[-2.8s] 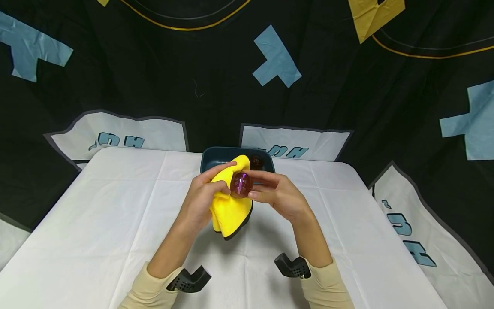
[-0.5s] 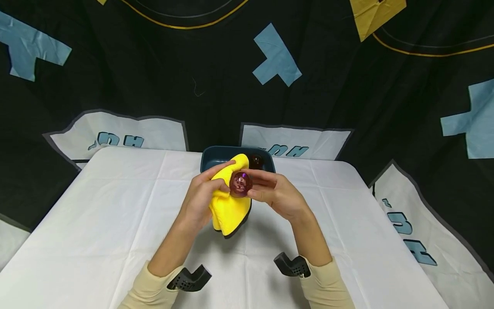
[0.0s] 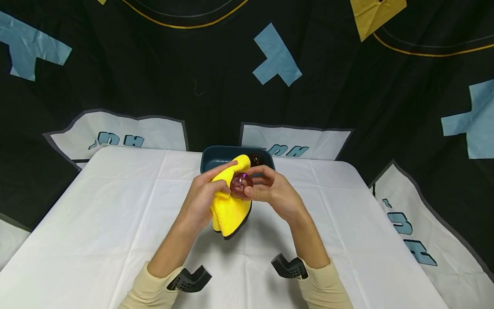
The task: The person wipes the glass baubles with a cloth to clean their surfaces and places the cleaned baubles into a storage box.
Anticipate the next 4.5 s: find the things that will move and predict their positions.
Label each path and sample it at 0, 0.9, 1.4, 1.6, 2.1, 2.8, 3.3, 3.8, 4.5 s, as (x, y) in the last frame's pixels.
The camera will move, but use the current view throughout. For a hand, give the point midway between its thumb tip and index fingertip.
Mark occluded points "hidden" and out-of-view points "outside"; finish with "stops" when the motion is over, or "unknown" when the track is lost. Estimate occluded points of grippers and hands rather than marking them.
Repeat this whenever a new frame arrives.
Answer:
yellow cleaning cloth: (229, 201) (229, 202) (229, 200) (228, 200) (229, 201) (225, 198) (214, 183) (210, 181) (208, 181)
purple glass bauble: (242, 185) (242, 185) (240, 183) (239, 183) (241, 184) (237, 182) (245, 163) (257, 143) (242, 155)
left hand: (234, 175) (233, 175) (233, 174) (233, 174) (233, 174) (229, 171) (210, 163) (203, 160) (202, 160)
right hand: (246, 182) (246, 181) (246, 181) (245, 179) (245, 183) (241, 178) (251, 160) (261, 138) (244, 152)

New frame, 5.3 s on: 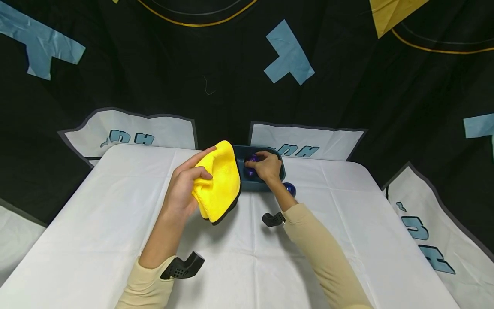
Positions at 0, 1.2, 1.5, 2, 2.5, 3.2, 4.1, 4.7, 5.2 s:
yellow cleaning cloth: (218, 182) (217, 183) (218, 183) (218, 183) (219, 184) (219, 184) (227, 189) (232, 193) (231, 195)
blue glass bauble: (288, 191) (288, 191) (288, 191) (288, 191) (288, 191) (287, 192) (293, 183) (254, 178) (247, 182)
left hand: (213, 161) (212, 161) (213, 161) (213, 162) (214, 162) (214, 163) (225, 168) (231, 171) (235, 172)
right hand: (252, 158) (256, 160) (264, 155) (288, 164) (294, 184) (288, 191) (292, 181) (253, 176) (246, 178)

